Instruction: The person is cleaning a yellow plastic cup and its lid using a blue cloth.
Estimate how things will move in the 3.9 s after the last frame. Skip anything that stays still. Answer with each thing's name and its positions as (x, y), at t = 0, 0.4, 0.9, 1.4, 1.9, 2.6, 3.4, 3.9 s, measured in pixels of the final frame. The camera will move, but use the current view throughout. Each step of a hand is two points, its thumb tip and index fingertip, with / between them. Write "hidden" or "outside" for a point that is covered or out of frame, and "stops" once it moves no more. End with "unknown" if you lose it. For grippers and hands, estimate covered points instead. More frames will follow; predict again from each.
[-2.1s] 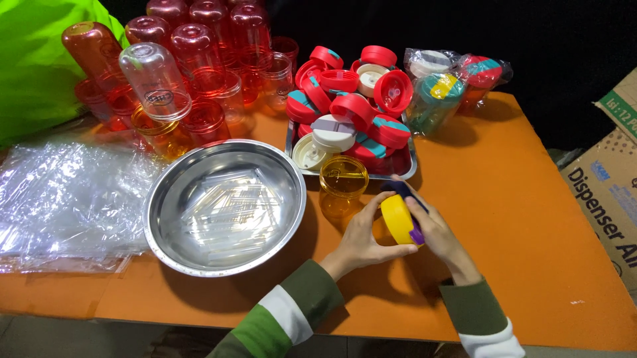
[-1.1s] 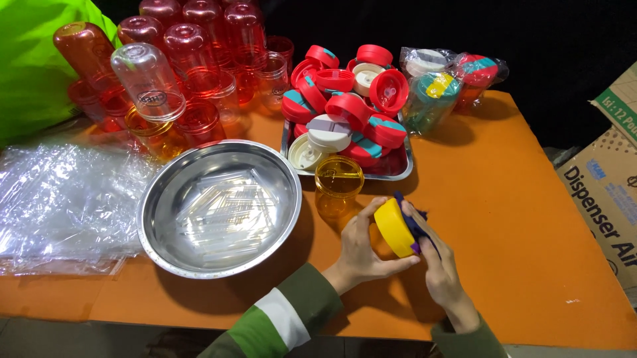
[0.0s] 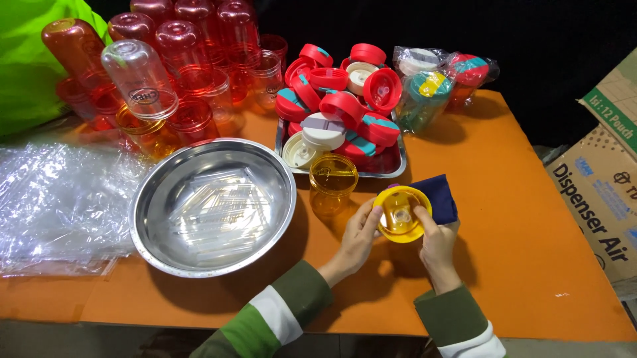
yellow lid with purple flip tab: (402, 214) (401, 211) (383, 198) (391, 204) (384, 201) (388, 194) stops
dark blue cloth: (437, 199) (438, 200) (406, 199) (413, 205) (413, 201) (405, 214) (396, 209) (397, 215)
left hand: (377, 207)/(385, 196) (380, 212)/(382, 194) (378, 212)/(375, 194) (392, 221)/(382, 197) (382, 211)/(377, 193) (385, 213)/(372, 191) (371, 207)/(365, 192) (373, 211)/(366, 194)
right hand: (412, 206)/(423, 191) (425, 210)/(440, 206) (402, 229)/(395, 207) (409, 214)/(398, 207) (397, 221)/(391, 201) (427, 204)/(413, 205) (369, 236)/(374, 215) (377, 228)/(383, 227)

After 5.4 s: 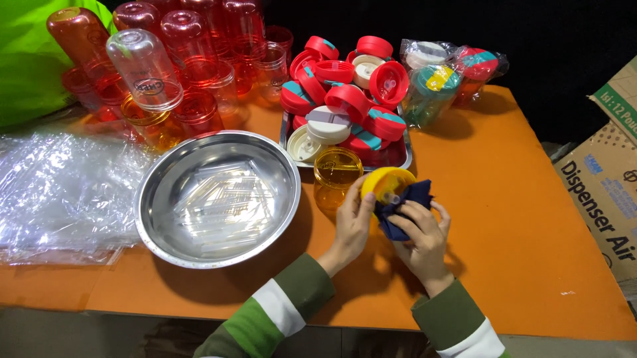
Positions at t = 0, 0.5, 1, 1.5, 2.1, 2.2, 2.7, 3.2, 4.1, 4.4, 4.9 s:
yellow lid with purple flip tab: (386, 188) (398, 192) (391, 193) (396, 196) (391, 194) (388, 193) (391, 201) (392, 196) stops
dark blue cloth: (404, 207) (403, 216) (397, 217) (392, 224) (390, 217) (385, 217) (395, 224) (396, 221) (403, 222) (400, 217) (398, 217)
left hand: (369, 192)/(369, 172) (379, 201)/(384, 187) (374, 194)/(384, 197) (378, 197)/(384, 213) (379, 182)/(386, 203) (370, 189)/(375, 211) (373, 194)/(378, 225) (375, 192)/(379, 204) (385, 193)/(395, 200) (386, 183)/(388, 189) (369, 188)/(387, 198)
right hand: (389, 223)/(389, 219) (386, 225)/(390, 216) (380, 224)/(387, 216) (379, 229)/(389, 222) (389, 226)/(391, 216) (386, 229)/(385, 214) (389, 236)/(387, 225) (386, 228)/(389, 223) (392, 228)/(397, 224) stops

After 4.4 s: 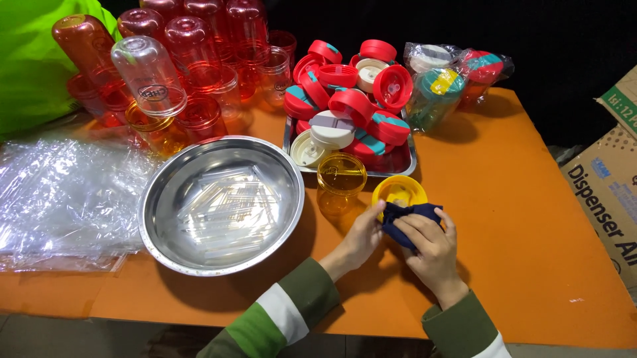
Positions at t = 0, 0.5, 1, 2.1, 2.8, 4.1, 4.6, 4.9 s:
yellow lid with purple flip tab: (399, 197) (397, 197) (396, 197) (407, 212) (408, 198) (395, 203) (416, 195) (395, 210)
dark blue cloth: (405, 222) (403, 222) (403, 221) (435, 227) (394, 216) (421, 188) (405, 205) (407, 192)
left hand: (390, 188)/(392, 194) (373, 192)/(391, 203) (373, 201)/(383, 210) (388, 201)/(391, 191) (384, 201)/(392, 199) (373, 194)/(388, 192) (388, 207)/(395, 210) (396, 212)/(397, 210)
right hand: (398, 231)/(395, 224) (399, 233)/(393, 224) (398, 231)/(395, 222) (433, 205)/(425, 215) (380, 243)/(374, 215) (422, 208)/(424, 186) (385, 226)/(380, 202) (406, 215)/(402, 192)

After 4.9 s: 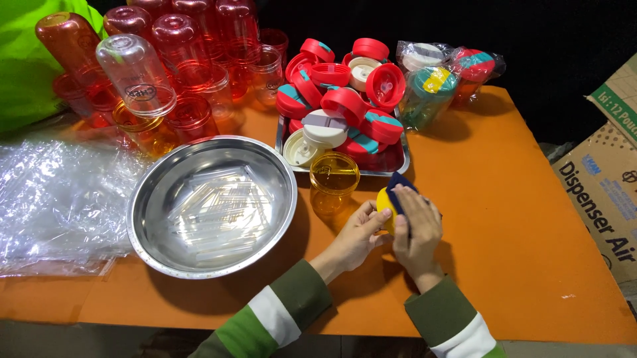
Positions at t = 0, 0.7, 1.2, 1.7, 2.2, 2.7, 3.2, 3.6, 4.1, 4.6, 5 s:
yellow lid with purple flip tab: (388, 210) (403, 220) (393, 213) (394, 209) (387, 202) stops
dark blue cloth: (400, 191) (404, 189) (432, 196) (429, 194) (417, 193) (421, 193) (425, 185) (426, 194) (359, 209) (376, 237) (388, 239)
clear plastic straw: hidden hidden hidden hidden hidden hidden (296, 185) (396, 221) hidden hidden hidden
left hand: (390, 211)/(391, 210) (394, 220)/(396, 218) (395, 220)/(381, 211) (381, 217)/(366, 190) (373, 224)/(371, 217) (262, 219)/(265, 216) (304, 186)/(297, 176) (390, 231)/(382, 225) (367, 222)/(353, 211) (374, 233)/(375, 235) (381, 231)/(376, 243)
right hand: (399, 214)/(395, 191) (420, 194)/(409, 209) (452, 182)/(439, 178) (449, 181)/(431, 174) (428, 191)/(420, 181) (425, 187)/(422, 180) (426, 182)/(432, 174) (417, 207)/(432, 207) (366, 273)/(370, 233) (389, 232)/(374, 222) (396, 225)/(395, 230)

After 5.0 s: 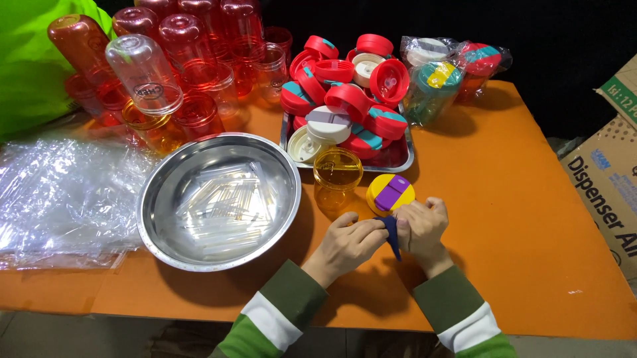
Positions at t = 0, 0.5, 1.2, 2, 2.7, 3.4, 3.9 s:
dark blue cloth: (392, 234) (434, 196) (416, 203) (393, 212) (381, 243) (392, 235) (435, 218)
clear plastic straw: hidden (385, 201) (387, 196) (395, 190) (382, 228) (389, 227) (385, 209)
left hand: (385, 225)/(380, 237) (375, 220)/(367, 227) (381, 211)/(371, 223) (381, 214)/(374, 225) (391, 229)/(385, 222) (390, 228)/(390, 221) (377, 225)/(378, 215)
right hand: (400, 219)/(400, 225) (463, 180)/(442, 196) (406, 185)/(394, 177) (395, 199)/(387, 192) (391, 226)/(384, 233) (409, 212)/(397, 225) (473, 200)/(439, 199)

